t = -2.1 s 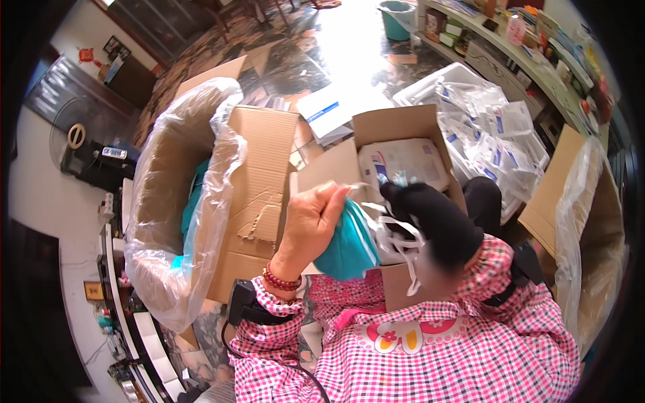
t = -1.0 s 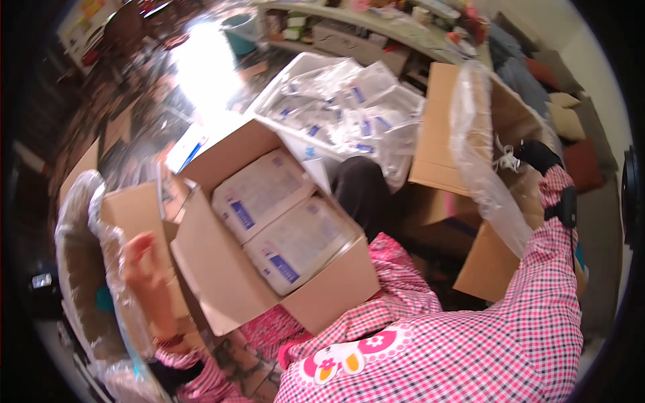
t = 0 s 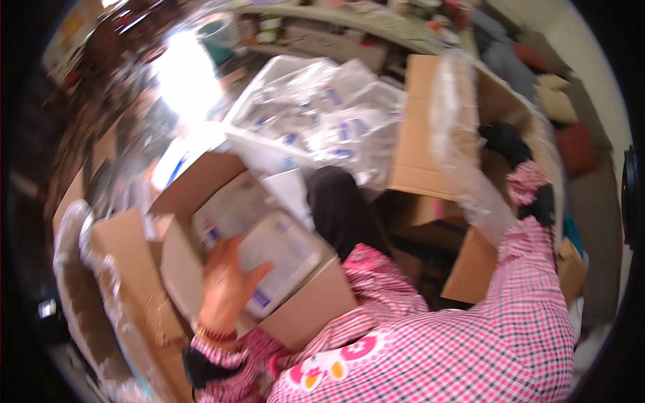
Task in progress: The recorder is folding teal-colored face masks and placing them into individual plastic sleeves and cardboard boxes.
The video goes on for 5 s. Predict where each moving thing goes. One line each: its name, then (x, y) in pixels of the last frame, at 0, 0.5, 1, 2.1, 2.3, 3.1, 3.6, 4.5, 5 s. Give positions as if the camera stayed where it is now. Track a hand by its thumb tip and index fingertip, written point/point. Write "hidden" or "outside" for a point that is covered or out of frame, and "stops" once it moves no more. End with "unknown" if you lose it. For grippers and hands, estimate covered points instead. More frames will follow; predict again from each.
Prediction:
white plastic mask packet: (278, 257) (278, 257) (278, 257) (274, 259) (260, 279) (259, 295) (238, 293) (266, 281) (264, 279)
left hand: (266, 267)/(241, 240) (261, 275)/(231, 254) (258, 271)/(227, 251) (251, 274)/(235, 257) (244, 271)/(230, 257) (234, 277)/(228, 281) (210, 257)/(215, 273) (242, 284)/(237, 273) (253, 290)/(230, 266)
right hand: (485, 138)/(480, 131) (490, 127)/(492, 125) (491, 149)/(497, 140) (314, 219)/(291, 191) (262, 259)/(236, 238) (245, 284)/(238, 273) (254, 305)/(254, 301) (265, 255)/(254, 242) (238, 252)/(243, 240)

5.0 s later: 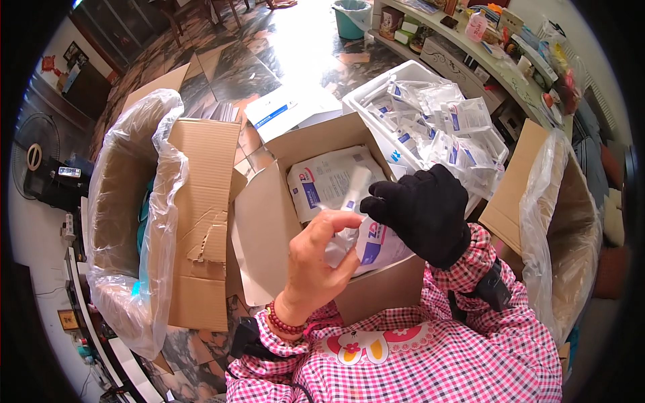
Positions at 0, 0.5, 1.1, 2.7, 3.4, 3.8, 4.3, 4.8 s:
white plastic mask packet: (381, 242) (376, 252) (363, 240) (392, 210) (446, 121) stops
white plastic mask packet: (331, 179) (331, 179) (331, 179) (331, 179) (331, 179) (327, 180) (342, 188) (332, 200)
teal face masks with white straps: hidden hidden hidden (333, 231) (365, 241) (372, 239) stops
left hand: (355, 248)/(354, 216) (360, 247)/(353, 212) (341, 232)/(332, 204) (360, 244)/(360, 216) (359, 241)/(337, 226) (336, 227)/(332, 210) (311, 188)/(305, 178) (314, 175)/(309, 175)
right hand: (369, 207)/(382, 199) (360, 213)/(382, 215) (355, 203)/(370, 160) (444, 156)/(440, 172) (457, 122)/(460, 107) (352, 190)/(340, 172) (368, 173)/(361, 167) (336, 188)/(332, 167)

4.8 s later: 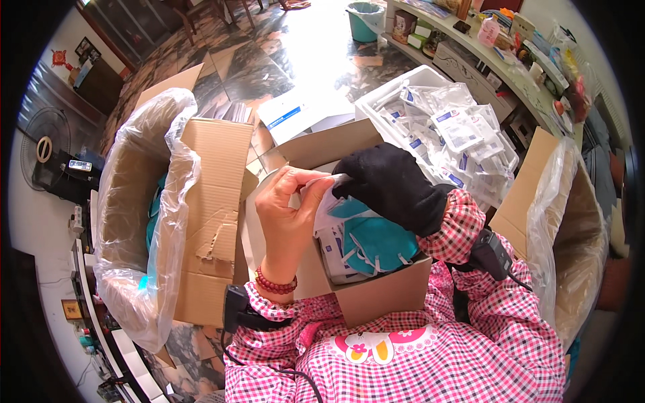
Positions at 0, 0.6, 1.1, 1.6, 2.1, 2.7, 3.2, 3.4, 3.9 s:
white plastic mask packet: (343, 205) (322, 203) (351, 194) (360, 187) (406, 186) (417, 158) (387, 161) (375, 162) (430, 144)
white plastic mask packet: hidden hidden hidden hidden hidden (436, 193) (422, 208) (420, 226) (416, 230)
teal face mask: hidden hidden hidden hidden (310, 162) (345, 188) stops
left hand: (326, 179)/(321, 179) (322, 167)/(321, 185) (326, 165)/(315, 156) (369, 217)/(365, 209) (261, 179)/(271, 176) (403, 207)/(415, 199) (400, 211)/(399, 207) (402, 223)/(403, 218) (405, 216)/(399, 185)
right hand: (347, 193)/(344, 172) (337, 219)/(352, 222) (383, 187)/(403, 180) (370, 183)/(390, 175) (415, 170)/(430, 164) (457, 180)/(450, 160) (431, 199)/(426, 180) (415, 210)/(410, 192) (419, 212)/(421, 195)

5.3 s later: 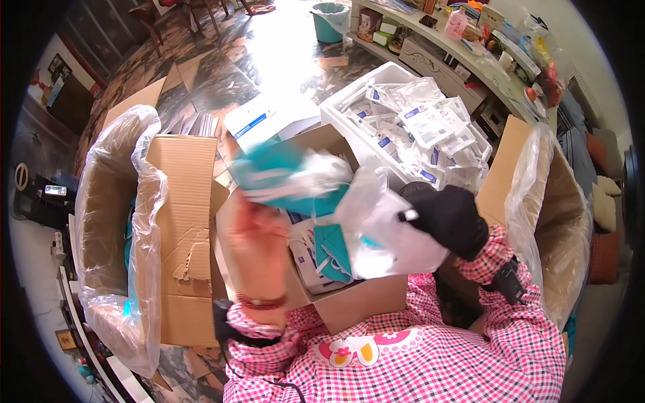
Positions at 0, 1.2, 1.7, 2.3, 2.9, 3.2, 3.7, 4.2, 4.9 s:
white plastic mask packet: (388, 230) (419, 154) hidden hidden hidden hidden hidden hidden hidden
teal face masks with white straps: (333, 250) (333, 250) (333, 250) (333, 250) (358, 249) (343, 247) (323, 238) (346, 219) (353, 187)
teal face mask: (321, 199) (318, 170) (282, 232) (347, 154) (343, 157) (345, 187) hidden hidden hidden
teal face mask: (274, 171) (275, 237) (325, 253) (336, 156) (335, 153) (339, 186) hidden hidden hidden
left hand: (236, 198)/(246, 192) (248, 239)/(257, 221) (305, 237)/(316, 222) (295, 229)/(305, 230) (354, 247)/(334, 217) (332, 243)/(319, 207) (330, 227)/(316, 199) (340, 250)/(325, 198) (356, 251)/(360, 258)
right hand: (409, 221)/(407, 209) (344, 151)/(346, 149) (328, 207)/(313, 187) (388, 158)/(388, 144) (386, 161)/(377, 142) (378, 176)/(359, 151) (346, 232)/(340, 204) (359, 189)/(352, 180) (378, 157)/(372, 155)

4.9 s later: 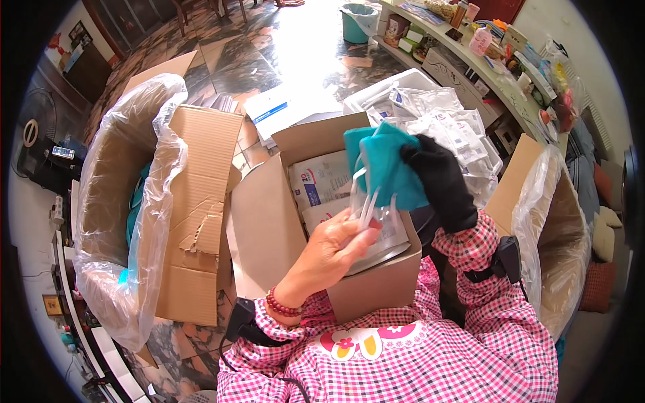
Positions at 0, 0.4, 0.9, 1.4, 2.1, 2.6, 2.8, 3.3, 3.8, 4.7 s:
teal face masks with white straps: (388, 166) (416, 146) (354, 207) (364, 217) (391, 208) (389, 200) (412, 183) (469, 160) (455, 267) (442, 330)
left hand: (376, 235)/(377, 243) (310, 236)/(314, 250) (385, 213)/(349, 166) (334, 195)/(348, 186) (374, 237)/(356, 190) (361, 219)/(354, 177) (354, 217)/(363, 204) (290, 203)/(287, 210) (353, 226)/(350, 219) (385, 323)/(410, 300)
right hand: (404, 149)/(397, 148) (437, 130)/(429, 129) (384, 203)/(374, 169) (372, 232)/(375, 198) (388, 208)/(385, 186) (384, 201)/(383, 184) (406, 173)/(403, 166) (468, 142)/(454, 143) (407, 253)/(376, 198) (440, 354)/(400, 327)

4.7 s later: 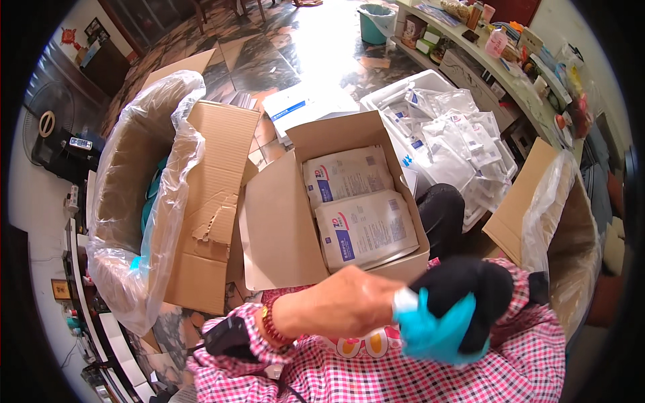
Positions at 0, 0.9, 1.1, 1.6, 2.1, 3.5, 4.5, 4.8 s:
teal face masks with white straps: (438, 327) (398, 318) (418, 299) (459, 378) (411, 259) (463, 364) (451, 202) (447, 210)
left hand: (386, 320)/(412, 298) (371, 315)/(384, 304) (383, 323)/(386, 301) (353, 382)/(331, 371) (379, 277)/(388, 278) (361, 372)/(339, 362) (337, 241)/(348, 248) (360, 233)/(370, 241)
right hand: (435, 353)/(397, 322) (403, 350)/(368, 307) (422, 284)/(378, 278) (448, 396)/(424, 384) (416, 219)/(386, 241) (444, 378)/(426, 365) (435, 186)/(402, 200) (446, 175)/(409, 187)

